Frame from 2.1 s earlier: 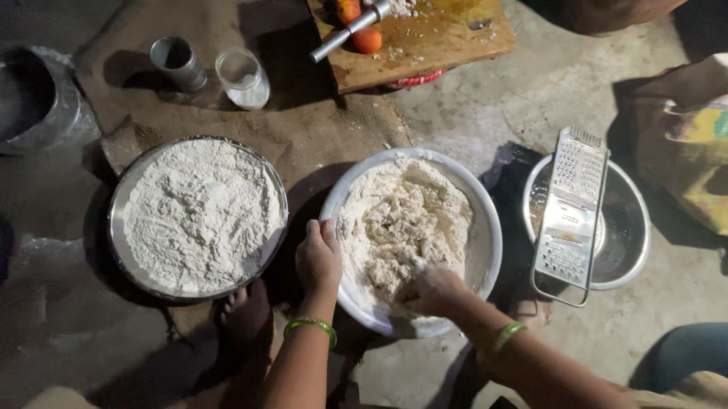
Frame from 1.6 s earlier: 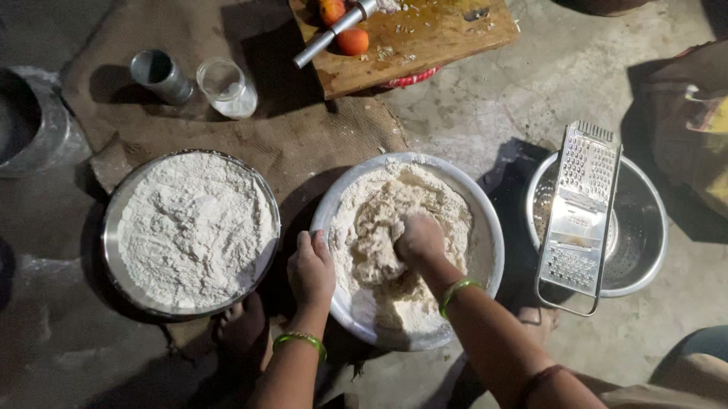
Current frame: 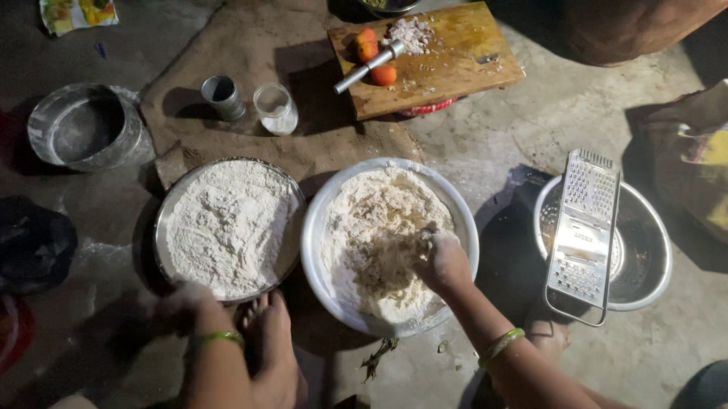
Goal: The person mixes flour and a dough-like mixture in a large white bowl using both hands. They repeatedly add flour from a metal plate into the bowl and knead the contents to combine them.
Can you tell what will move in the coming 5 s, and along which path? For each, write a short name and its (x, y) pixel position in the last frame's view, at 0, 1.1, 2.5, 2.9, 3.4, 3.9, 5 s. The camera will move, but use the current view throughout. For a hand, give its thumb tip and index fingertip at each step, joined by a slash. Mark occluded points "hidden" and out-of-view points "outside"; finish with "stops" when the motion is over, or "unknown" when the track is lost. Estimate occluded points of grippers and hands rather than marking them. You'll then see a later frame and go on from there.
round metal plate: (231, 231) (265, 203) (341, 187) (331, 189) (329, 173) (316, 159) (335, 155)
flour and dough mixture: (387, 242) (393, 267) (384, 284) stops
left hand: (195, 265)/(170, 267) (191, 246)/(200, 256) (268, 201)/(262, 218) (263, 205)/(260, 227) (268, 213)/(276, 237) (255, 205)/(263, 229) (272, 200)/(272, 231)
right hand: (413, 260)/(421, 251) (390, 221)/(396, 199) (366, 193)/(371, 168) (371, 201)/(387, 171) (337, 257)/(366, 227) (391, 234)/(390, 216) (370, 208)/(385, 162)

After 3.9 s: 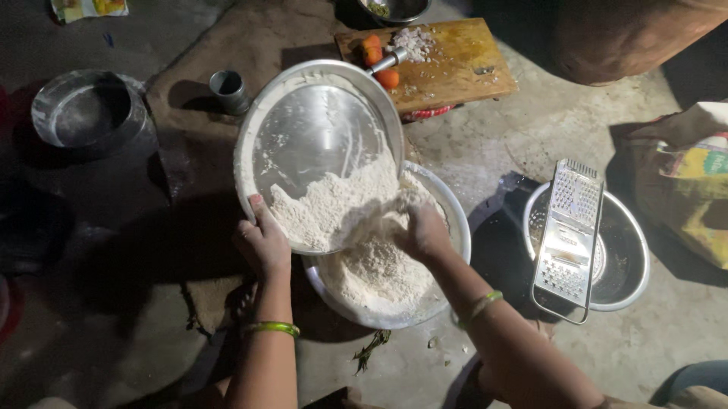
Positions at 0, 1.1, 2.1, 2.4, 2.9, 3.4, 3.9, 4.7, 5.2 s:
round metal plate: (320, 158) (338, 154) (375, 164) (368, 159) (358, 167) (368, 168) (276, 134) (218, 157) (265, 170)
left hand: (260, 199)/(265, 224) (278, 194)/(274, 226) (296, 205)/(287, 222) (299, 208)/(286, 235) (293, 218)/(280, 244) (288, 219)/(276, 238) (216, 206)/(228, 227) (177, 235)/(191, 244) (213, 222)/(225, 242)
right hand: (390, 231)/(389, 215) (370, 207)/(385, 164) (404, 243)/(409, 231) (405, 219)/(410, 197) (372, 212)/(370, 186) (369, 210)/(367, 188) (410, 223)/(402, 209) (381, 254)/(395, 232) (391, 217)/(394, 208)

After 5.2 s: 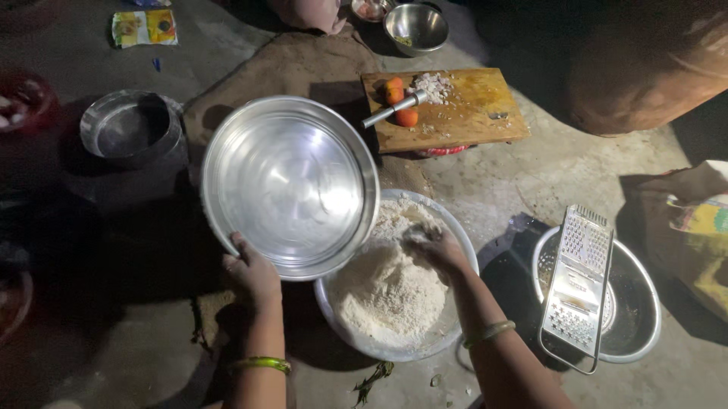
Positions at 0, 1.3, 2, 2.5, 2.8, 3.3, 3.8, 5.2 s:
round metal plate: (290, 187) (273, 201) (252, 206) (257, 212) (316, 207) (257, 203) (185, 238) (194, 232)
flour and dough mixture: (390, 278) (396, 271) (392, 272) (394, 270) (400, 280) (400, 280) (392, 276) (403, 269)
left hand: (238, 232)/(246, 252) (230, 252)/(235, 269) (215, 265)/(234, 273) (223, 266)/(238, 277) (261, 247)/(259, 262) (225, 259)/(242, 266) (230, 331)/(250, 335) (338, 243)/(323, 237)
right hand: (406, 242)/(409, 233) (396, 259)/(388, 250) (423, 278)/(427, 263) (426, 259)/(423, 258) (406, 245)/(410, 241) (426, 271)/(429, 265) (425, 294)/(424, 284) (403, 289)/(408, 286)

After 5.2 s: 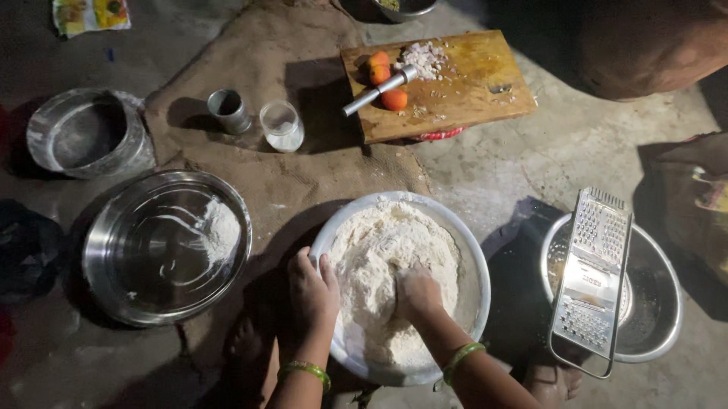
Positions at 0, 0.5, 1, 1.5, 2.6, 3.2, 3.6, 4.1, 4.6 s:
left hand: (323, 256)/(307, 250) (319, 260)/(307, 254) (342, 286)/(320, 265) (388, 287)/(360, 241) (393, 271)/(374, 248) (386, 287)/(361, 260) (380, 252)/(366, 255) (394, 259)/(386, 252) (397, 265)/(381, 250)
right hand: (398, 295)/(404, 290) (401, 272)/(406, 269) (403, 289)/(411, 278) (410, 308)/(420, 289) (430, 262)/(421, 259) (418, 298)/(419, 282) (423, 277)/(414, 258) (405, 276)/(422, 253) (426, 253)/(415, 247)

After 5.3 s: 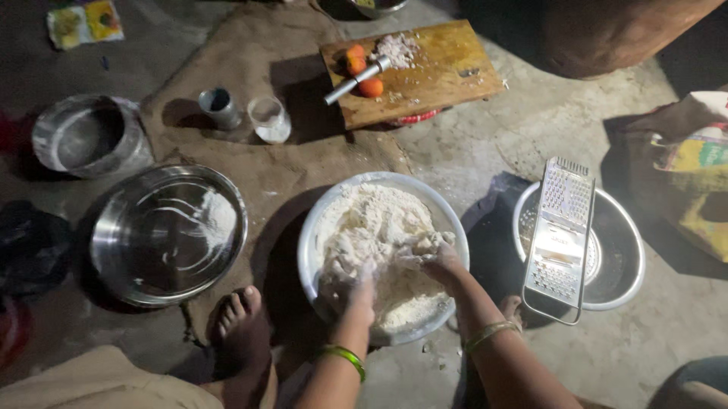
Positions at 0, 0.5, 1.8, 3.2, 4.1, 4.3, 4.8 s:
left hand: (376, 265)/(364, 271) (369, 260)/(372, 260) (395, 246)/(376, 238) (373, 251)/(378, 248) (372, 268)/(372, 268) (358, 264)/(368, 275) (373, 267)/(372, 267)
right hand: (422, 264)/(423, 243) (406, 268)/(408, 249) (407, 264)/(412, 246) (398, 246)/(399, 226) (411, 263)/(407, 250) (414, 271)/(410, 260) (402, 277)/(399, 264)

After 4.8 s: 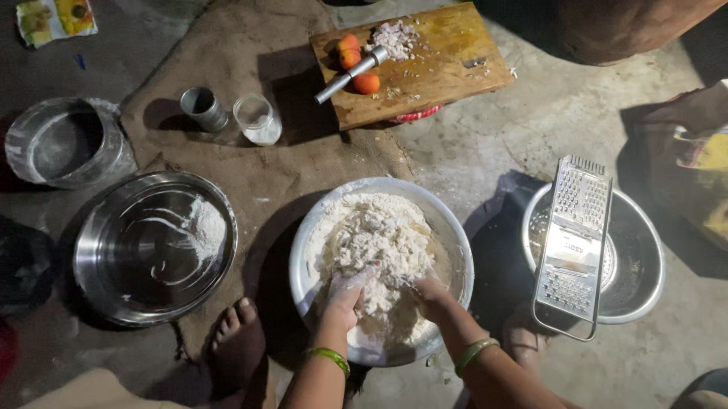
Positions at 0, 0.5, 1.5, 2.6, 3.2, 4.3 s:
left hand: (369, 272)/(369, 271) (380, 258)/(379, 258) (348, 226)/(334, 218) (373, 251)/(375, 249) (380, 266)/(362, 253) (366, 272)/(364, 267)
right hand: (401, 281)/(398, 265) (407, 273)/(406, 255) (396, 243)/(402, 219) (399, 241)/(397, 234) (398, 261)/(412, 251) (408, 267)/(410, 258)

